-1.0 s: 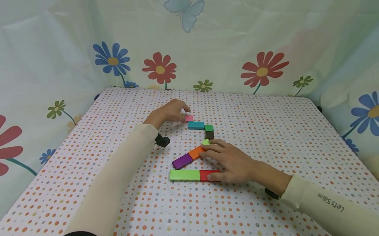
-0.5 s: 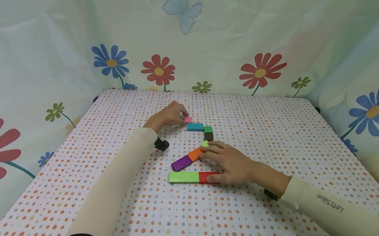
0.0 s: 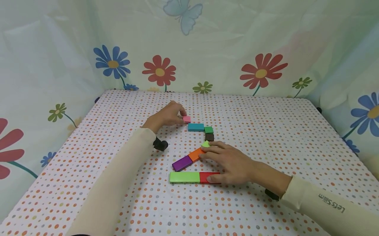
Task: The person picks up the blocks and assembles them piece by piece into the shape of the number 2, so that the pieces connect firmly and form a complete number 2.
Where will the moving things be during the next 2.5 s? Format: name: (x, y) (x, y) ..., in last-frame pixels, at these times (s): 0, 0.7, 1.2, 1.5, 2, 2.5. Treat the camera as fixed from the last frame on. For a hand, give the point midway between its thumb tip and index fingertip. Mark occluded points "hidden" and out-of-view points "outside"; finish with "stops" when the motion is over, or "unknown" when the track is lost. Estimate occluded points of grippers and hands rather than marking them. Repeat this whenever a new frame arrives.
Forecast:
small pink cube block: (187, 119) (179, 121) (182, 125) (181, 125) (184, 129) (184, 129)
left hand: (194, 120) (186, 122) (189, 127) (188, 127) (190, 131) (190, 131)

